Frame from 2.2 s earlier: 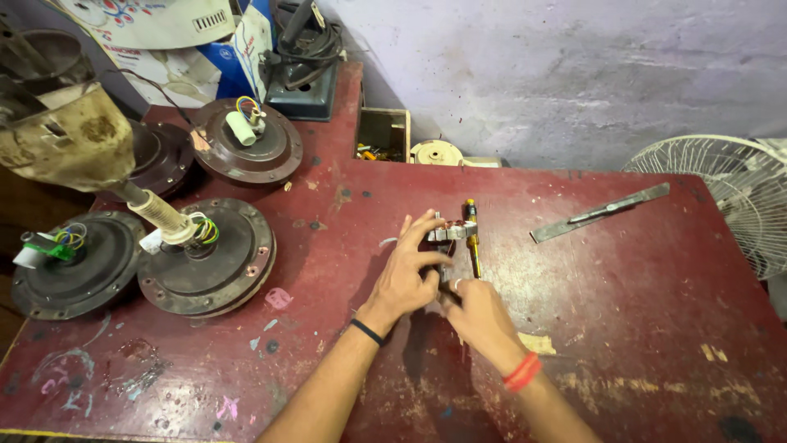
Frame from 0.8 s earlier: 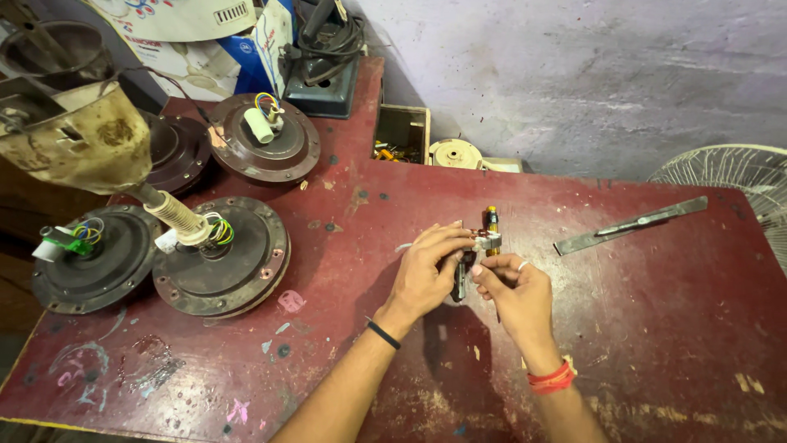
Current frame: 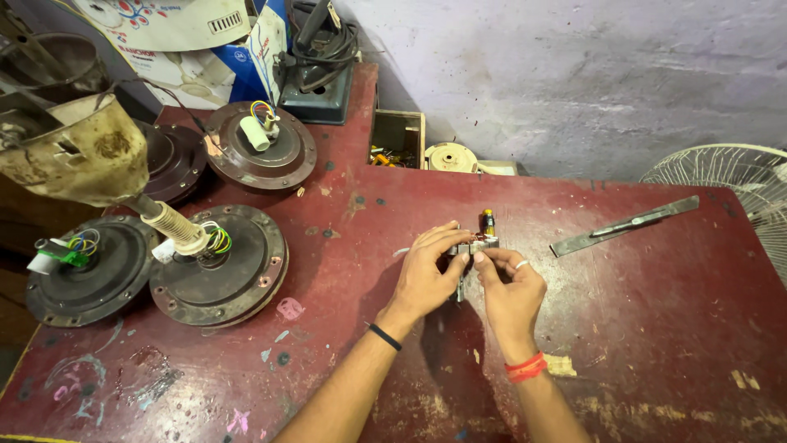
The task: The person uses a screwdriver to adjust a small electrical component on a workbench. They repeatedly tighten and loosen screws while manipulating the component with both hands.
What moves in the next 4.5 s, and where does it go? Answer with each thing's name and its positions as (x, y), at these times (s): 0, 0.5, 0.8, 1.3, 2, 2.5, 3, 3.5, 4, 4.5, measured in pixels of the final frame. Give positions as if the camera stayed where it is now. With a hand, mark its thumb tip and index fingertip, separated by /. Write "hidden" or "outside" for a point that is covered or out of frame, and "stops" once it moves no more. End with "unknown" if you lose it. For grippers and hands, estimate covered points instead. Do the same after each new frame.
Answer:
small metal motor stator with shaft and copper windings: (464, 253) (464, 249) (462, 251) (462, 249) (461, 250) (455, 251) (457, 251) (457, 249) (455, 243) (462, 228)
left hand: (464, 257)/(468, 237) (462, 258)/(469, 230) (467, 258)/(471, 235) (461, 257)/(467, 237) (466, 254)/(469, 237) (445, 256)/(450, 237) (458, 255)/(458, 236) (457, 254)/(458, 233) (457, 248)/(456, 228) (464, 234)/(462, 213)
right hand: (480, 256)/(482, 253) (476, 259)/(481, 253) (478, 256)/(483, 252) (473, 266)/(477, 263) (473, 291)/(474, 287) (463, 260)/(464, 239) (466, 254)/(466, 236) (467, 252)/(470, 232) (463, 250)/(466, 227) (496, 214)/(504, 203)

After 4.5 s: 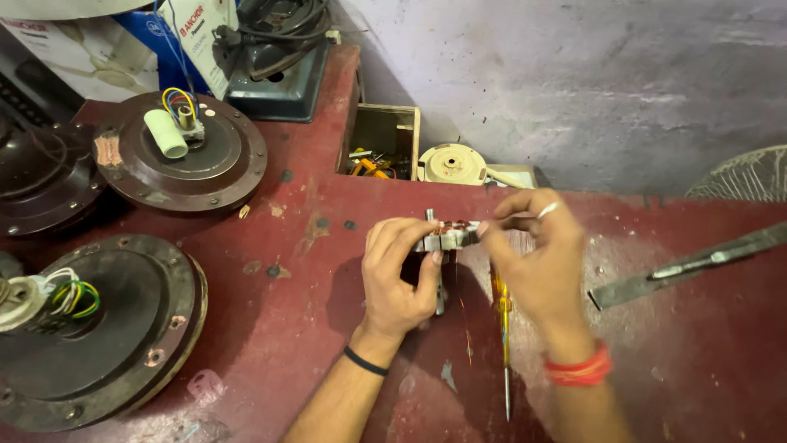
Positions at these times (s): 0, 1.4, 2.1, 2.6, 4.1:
small metal motor stator with shaft and copper windings: (437, 244) (419, 216) (415, 217) stops
left hand: (440, 251)/(434, 223) (418, 222)/(419, 196) (420, 222)/(416, 201) (413, 224)/(409, 190) (411, 228)/(404, 199)
right hand: (483, 222)/(493, 206) (431, 238)/(437, 243) (434, 287)/(446, 288) (439, 254)/(435, 260) (434, 229)/(453, 245)

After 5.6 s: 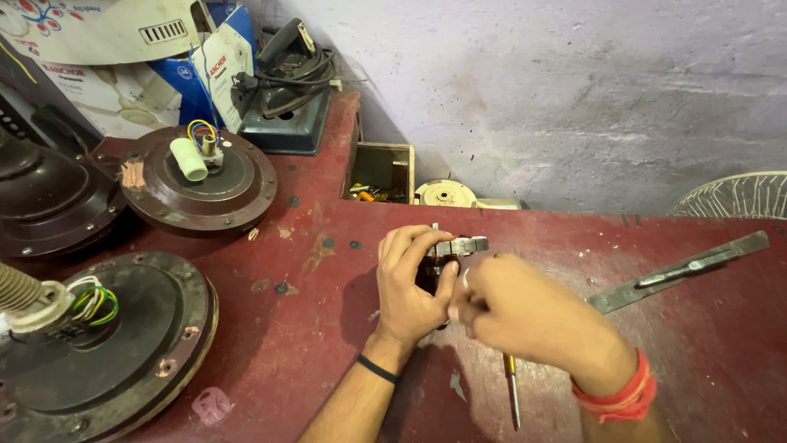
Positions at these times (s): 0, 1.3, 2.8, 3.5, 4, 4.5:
left hand: (454, 266)/(446, 238) (449, 256)/(450, 237) (430, 260)/(426, 238) (428, 264)/(423, 246) (431, 269)/(423, 260) (428, 265)/(430, 236)
right hand: (461, 312)/(470, 311) (460, 221)/(473, 227) (456, 260)/(462, 249) (445, 269)/(445, 239) (442, 270)/(440, 240) (441, 264)/(451, 238)

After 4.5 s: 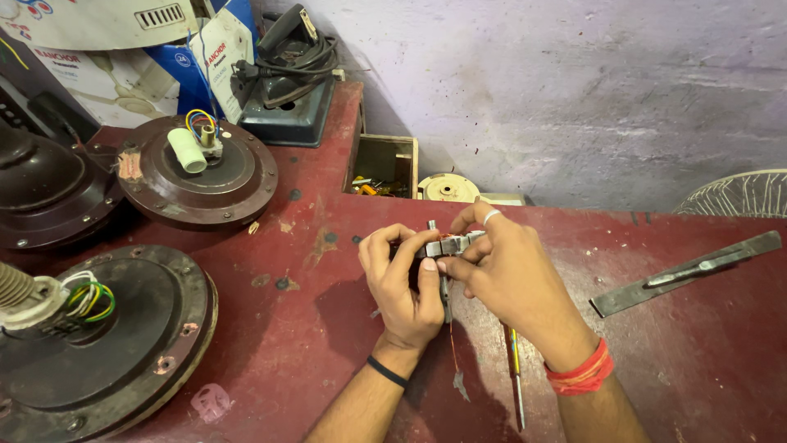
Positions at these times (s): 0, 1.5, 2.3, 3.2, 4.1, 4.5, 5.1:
left hand: (431, 263)/(433, 234) (460, 257)/(453, 231) (452, 257)/(451, 232) (450, 258)/(451, 222) (455, 257)/(454, 232) stops
right hand: (444, 263)/(455, 236) (480, 288)/(481, 293) (472, 259)/(479, 229) (469, 260)/(470, 226) (477, 270)/(482, 266) (482, 293)/(481, 294) (466, 264)/(468, 224)

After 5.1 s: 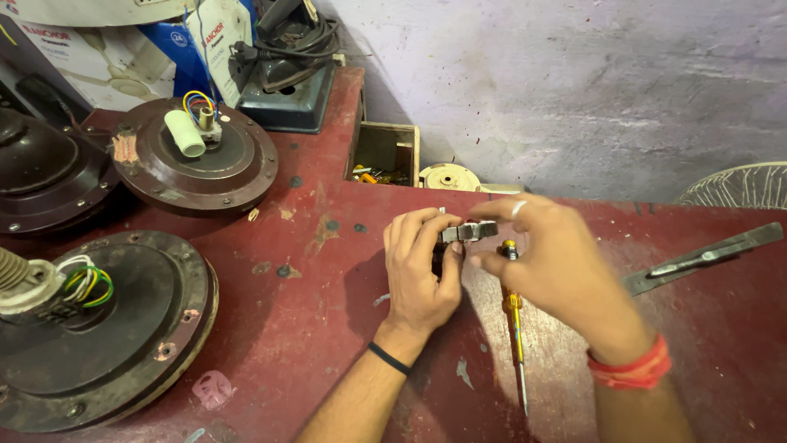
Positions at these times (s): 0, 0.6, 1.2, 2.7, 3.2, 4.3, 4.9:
right hand: (471, 254)/(474, 213) (466, 246)/(463, 219) (464, 244)/(461, 219) (481, 249)/(468, 224) (475, 250)/(473, 220) (478, 294)/(481, 298) (473, 270)/(487, 274)

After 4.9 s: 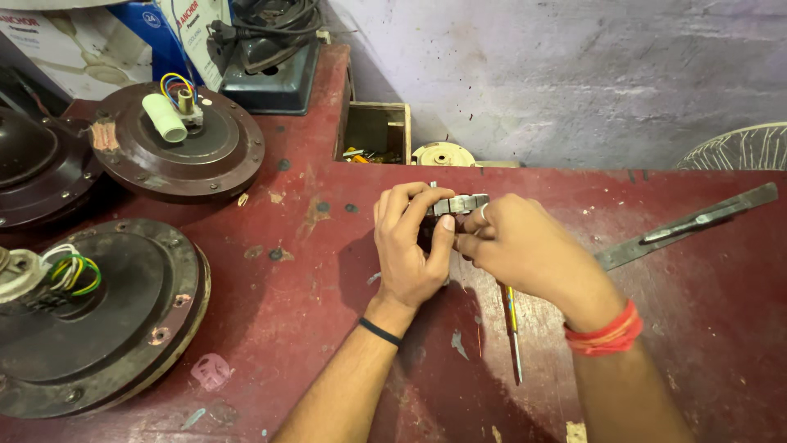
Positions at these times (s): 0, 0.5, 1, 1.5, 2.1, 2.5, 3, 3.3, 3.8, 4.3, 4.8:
left hand: (449, 220)/(447, 195) (461, 224)/(448, 198) (444, 226)/(446, 194) (437, 235)/(456, 207) (445, 236)/(452, 220) (447, 220)/(438, 206) (450, 219)/(443, 200) (455, 222)/(452, 199) (451, 224)/(448, 190) stops
right hand: (463, 243)/(478, 247) (467, 305)/(470, 301) (466, 238)/(470, 232) (457, 251)/(468, 250) (465, 215)/(463, 207) (459, 202)/(457, 191) (461, 188)/(463, 180) (462, 181)/(469, 175) (468, 227)/(480, 230) (478, 210)/(484, 215) (468, 215)/(482, 215)

